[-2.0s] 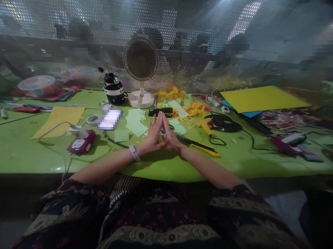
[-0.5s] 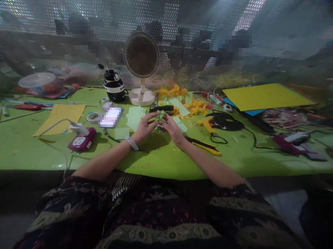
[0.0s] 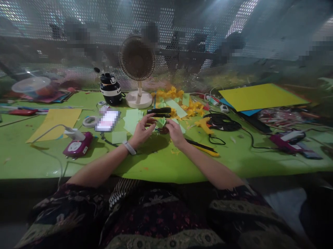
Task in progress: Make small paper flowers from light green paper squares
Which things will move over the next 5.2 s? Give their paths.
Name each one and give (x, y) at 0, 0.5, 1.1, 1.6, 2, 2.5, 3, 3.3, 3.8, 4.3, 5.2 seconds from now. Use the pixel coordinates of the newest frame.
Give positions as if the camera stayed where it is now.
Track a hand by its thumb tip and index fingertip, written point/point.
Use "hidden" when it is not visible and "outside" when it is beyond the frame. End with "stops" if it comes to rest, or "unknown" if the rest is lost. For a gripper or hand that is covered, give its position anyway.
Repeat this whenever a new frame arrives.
light green paper flower: (161, 122) (159, 126) (159, 126) (159, 127) (159, 126) (159, 127) (161, 122) (157, 130) (159, 138) stops
light green paper square: (119, 137) (119, 137) (119, 137) (119, 137) (119, 137) (119, 137) (119, 137) (119, 137) (119, 137) (121, 138) (154, 120)
left hand: (156, 125)/(156, 115) (155, 128)/(157, 121) (156, 128)/(157, 124) (157, 128)/(157, 124) (158, 128)/(157, 128) (157, 128)/(154, 131) (152, 121)/(151, 123) (140, 121)/(138, 121) (124, 134)/(122, 129) (122, 133)/(123, 132) (155, 123)/(154, 119)
right hand: (163, 124)/(159, 120) (160, 127)/(159, 126) (158, 128)/(161, 126) (160, 127)/(161, 126) (158, 127)/(161, 125) (160, 128)/(161, 129) (166, 122)/(165, 123) (162, 129)/(162, 130) (166, 133)/(165, 131) (168, 127)/(168, 127) (155, 125)/(160, 128)

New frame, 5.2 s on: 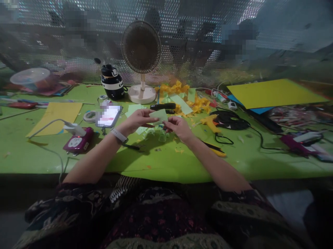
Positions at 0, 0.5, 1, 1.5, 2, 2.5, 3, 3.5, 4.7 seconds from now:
light green paper square: (159, 116) (153, 114) (154, 115) (151, 114) stops
black-handled scissors: (165, 125) (168, 125) (166, 125) (168, 125) (169, 124) (168, 118) (166, 124) stops
left hand: (159, 119)/(158, 115) (155, 115)/(152, 112) (155, 117)/(151, 115) (157, 119)/(154, 114) (158, 119)/(156, 116) (157, 116)/(154, 113) stops
right hand: (159, 122)/(164, 125) (170, 129)/(172, 127) (169, 130)/(173, 129) (170, 129)/(174, 129) (172, 131)/(175, 131) (169, 127)/(173, 124) (161, 131)/(171, 129) stops

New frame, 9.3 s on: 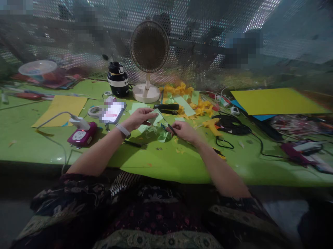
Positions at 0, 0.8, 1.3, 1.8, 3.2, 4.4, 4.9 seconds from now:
light green paper square: (156, 117) (156, 117) (129, 119) (122, 122) hidden (125, 121) (125, 121)
black-handled scissors: (168, 124) (169, 125) (176, 120) (177, 121) (170, 118) stops
thin light green paper strip: hidden hidden hidden hidden (151, 127) (165, 121) (168, 120)
left hand: (158, 115)/(158, 115) (158, 116)/(158, 116) (130, 118)/(126, 118) (131, 117)/(126, 114) (152, 124)/(151, 125) (162, 123)/(164, 122) (164, 123)/(165, 124)
right hand: (162, 129)/(171, 132) (162, 130)/(171, 132) (169, 122)/(176, 125) (173, 124)/(178, 125) (168, 128)/(167, 128) (168, 121)/(166, 122) (170, 118)/(169, 120)

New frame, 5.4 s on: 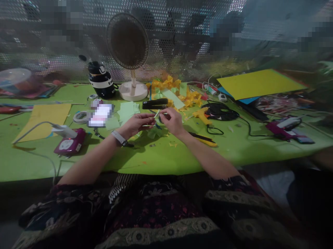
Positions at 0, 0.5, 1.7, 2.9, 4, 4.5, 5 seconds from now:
thin light green paper strip: (157, 115) (149, 107) (151, 108) (154, 109) stops
blue quilling tool: (158, 126) (158, 126) (159, 117) (163, 118) stops
left hand: (153, 120)/(155, 117) (146, 112)/(147, 110) (149, 113)/(150, 109) (153, 117)/(154, 108) stops
right hand: (160, 114)/(159, 116) (175, 104)/(174, 105) (160, 121)/(161, 120) (158, 116)/(162, 123) stops

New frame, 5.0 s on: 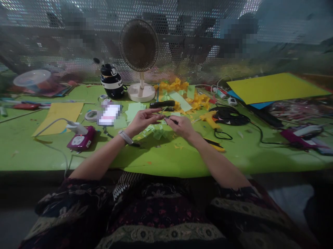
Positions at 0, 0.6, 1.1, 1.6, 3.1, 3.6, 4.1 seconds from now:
left hand: (160, 117)/(162, 110) (159, 113)/(158, 103) (158, 112)/(158, 111) (159, 112)/(156, 111) stops
right hand: (164, 119)/(168, 126) (161, 121)/(161, 120) stops

